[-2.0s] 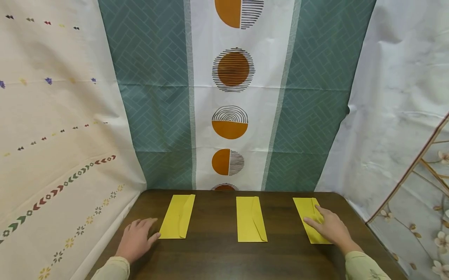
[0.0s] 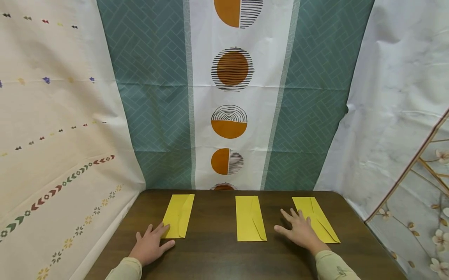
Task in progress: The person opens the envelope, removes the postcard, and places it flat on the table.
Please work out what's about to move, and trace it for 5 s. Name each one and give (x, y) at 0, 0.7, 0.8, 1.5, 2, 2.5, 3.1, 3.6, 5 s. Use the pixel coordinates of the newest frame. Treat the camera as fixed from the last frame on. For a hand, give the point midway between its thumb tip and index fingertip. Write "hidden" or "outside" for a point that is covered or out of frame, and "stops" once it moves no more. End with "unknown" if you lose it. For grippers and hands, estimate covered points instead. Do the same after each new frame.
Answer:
right hand: (277, 219) (271, 220) (268, 219) (219, 229) (188, 242) (184, 234) (183, 229) (185, 226) (187, 236)

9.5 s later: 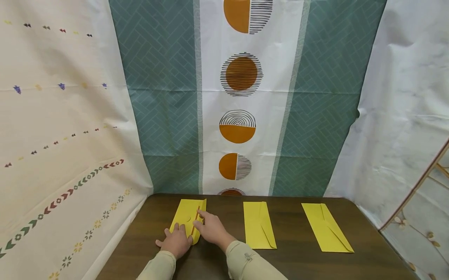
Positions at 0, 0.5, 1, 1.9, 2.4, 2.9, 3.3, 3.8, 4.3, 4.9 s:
right hand: (193, 218) (189, 223) (190, 224) (195, 225) (193, 226) (193, 228) (197, 229) (192, 231) (197, 233) (199, 231)

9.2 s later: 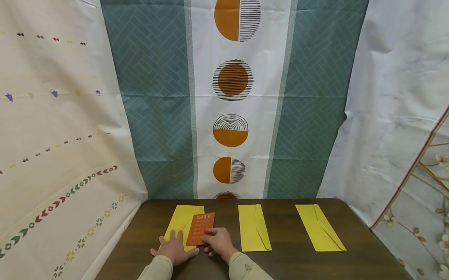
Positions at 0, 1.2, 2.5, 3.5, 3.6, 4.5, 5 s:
orange printed postcard: (201, 229) (212, 228) (216, 229) (208, 230) (207, 230) (208, 229) (210, 227)
right hand: (201, 235) (214, 233) (219, 233) (207, 235) (206, 235) (208, 231) (240, 220)

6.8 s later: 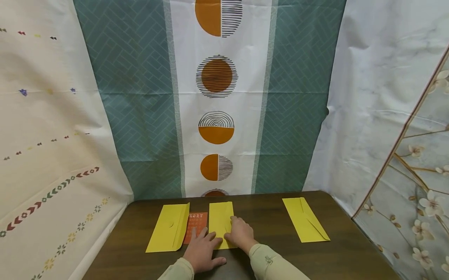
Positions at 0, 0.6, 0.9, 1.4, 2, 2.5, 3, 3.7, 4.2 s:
left hand: (223, 252) (223, 252) (223, 252) (223, 252) (223, 251) (222, 252) (223, 251) (229, 238) (229, 237)
right hand: (226, 229) (222, 229) (223, 231) (234, 226) (239, 233) stops

